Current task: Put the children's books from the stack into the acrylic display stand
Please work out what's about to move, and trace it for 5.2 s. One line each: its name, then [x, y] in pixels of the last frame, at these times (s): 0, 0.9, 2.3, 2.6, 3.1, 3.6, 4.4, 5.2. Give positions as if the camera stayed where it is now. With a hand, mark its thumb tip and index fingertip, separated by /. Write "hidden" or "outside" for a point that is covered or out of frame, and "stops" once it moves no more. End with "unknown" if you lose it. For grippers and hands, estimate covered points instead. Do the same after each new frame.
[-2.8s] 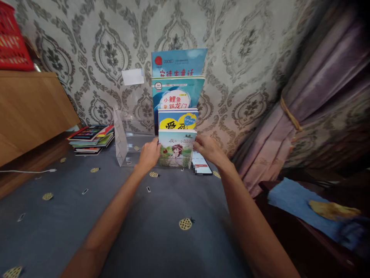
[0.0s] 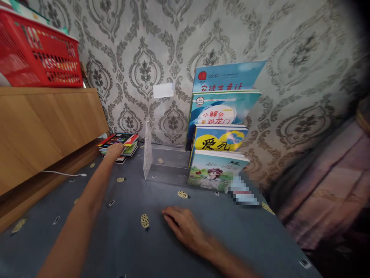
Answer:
blue children's book with Earth cover: [115, 141] [121, 184] [185, 237] [191, 242] [190, 243] [194, 244] [203, 234] [201, 241]
left hand: [122, 148]/[121, 147] [132, 198]/[130, 195] [158, 215]/[155, 217] [160, 212]/[164, 208] [159, 211]/[165, 204] [162, 213]/[168, 206] [167, 214]/[170, 206] [172, 226]/[170, 225]
right hand: [165, 216]/[160, 217] [164, 216]/[159, 217] [155, 238]/[152, 237] [160, 237]/[157, 231] [190, 239]/[186, 222] outside/[209, 233] [223, 237]/[213, 212] [239, 235]/[223, 229]

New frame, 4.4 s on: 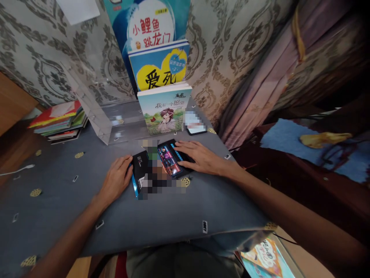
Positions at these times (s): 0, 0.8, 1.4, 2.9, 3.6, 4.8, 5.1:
blue children's book with Earth cover: [160, 168] [159, 172] [161, 172] [166, 207] [176, 181] [169, 182] [171, 181]
left hand: [132, 166]/[135, 158] [136, 173]/[137, 172] [148, 202]/[148, 176] [146, 236]/[156, 227] [138, 150]/[136, 152] [146, 165]/[148, 162] [145, 167]/[147, 164]
right hand: [178, 162]/[171, 148] [190, 156]/[180, 157] [184, 166]/[171, 162] [192, 243]/[183, 232] [198, 181]/[190, 182] [172, 182]/[163, 173] [155, 172]/[144, 166]

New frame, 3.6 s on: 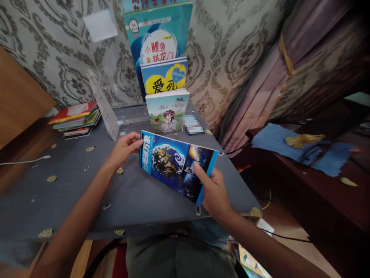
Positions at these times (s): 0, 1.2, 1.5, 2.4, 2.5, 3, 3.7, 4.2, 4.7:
blue children's book with Earth cover: [175, 165] [169, 171] [171, 173] [170, 168] [170, 167] [164, 165] [153, 160] stops
left hand: [145, 141]/[143, 144] [150, 157]/[152, 156] [149, 159]/[151, 157] [176, 175]/[188, 172] [182, 187]/[195, 185] [166, 192]/[182, 194] [175, 168]/[172, 163] [174, 164]/[171, 162] [174, 165]/[171, 164]
right hand: [192, 162]/[187, 167] [172, 170]/[164, 163] [158, 164]/[148, 159] [177, 151]/[170, 145] [177, 151]/[170, 145] [178, 148]/[173, 141] [178, 145]/[172, 146] [179, 144]/[173, 145] [181, 142]/[173, 143]

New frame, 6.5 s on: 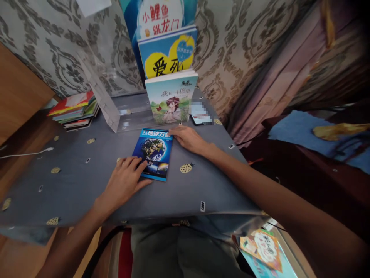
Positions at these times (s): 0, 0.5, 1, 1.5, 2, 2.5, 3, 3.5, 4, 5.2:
blue children's book with Earth cover: [152, 153] [152, 152] [152, 152] [153, 153] [149, 155] [154, 150] [160, 137] [167, 103] [169, 80] [169, 93]
left hand: [151, 179]/[148, 164] [153, 179]/[156, 169] [153, 178]/[156, 170] [142, 152]/[142, 144] [140, 137]/[139, 134] [139, 131]/[141, 134] [140, 115]/[146, 121] [142, 87]/[149, 90] [140, 68]/[148, 81] [149, 88]/[149, 82]
right hand: [173, 136]/[165, 136] [172, 148]/[163, 148] [165, 169]/[158, 165] [158, 183]/[153, 184] [156, 173]/[153, 156] [167, 150]/[170, 132] [174, 133]/[171, 130] [183, 99]/[179, 95] [187, 81]/[182, 79] [186, 98]/[186, 99]

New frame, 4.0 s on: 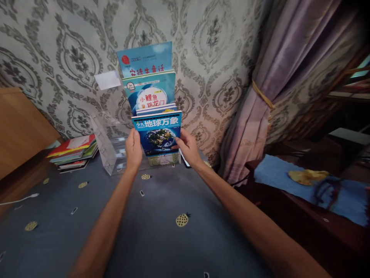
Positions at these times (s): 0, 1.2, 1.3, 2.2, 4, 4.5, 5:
blue children's book with Earth cover: [159, 135] [160, 143] [161, 144] [163, 148] stops
left hand: [137, 129]/[143, 135] [143, 139]/[144, 134] [144, 140]/[145, 136] [147, 145]/[146, 135] [146, 147]/[145, 147] [147, 147]/[146, 144] [147, 150]/[147, 143]
right hand: [173, 136]/[169, 134] [174, 146]/[175, 146] [175, 147]/[176, 148] [176, 144]/[173, 133] [174, 146]/[173, 136] unknown

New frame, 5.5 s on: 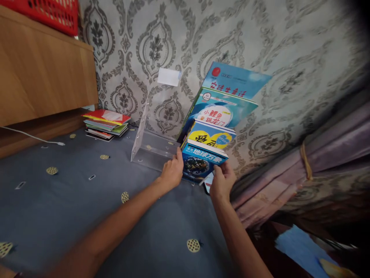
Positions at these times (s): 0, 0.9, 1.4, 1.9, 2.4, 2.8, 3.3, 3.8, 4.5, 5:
left hand: [175, 168]/[180, 147] [176, 163]/[177, 147] [166, 148]/[170, 143] [166, 144]/[167, 143] [131, 123]/[134, 121] [120, 140]/[123, 138] [117, 146]/[119, 145] [117, 147]/[120, 147] unknown
right hand: [213, 164]/[215, 154] [216, 166]/[220, 154] [224, 164]/[227, 151] [153, 198]/[144, 201] [148, 201]/[142, 200] [148, 201]/[143, 199] [149, 202]/[144, 199] [150, 203]/[144, 200] [150, 202]/[144, 200] [150, 200]/[143, 200]

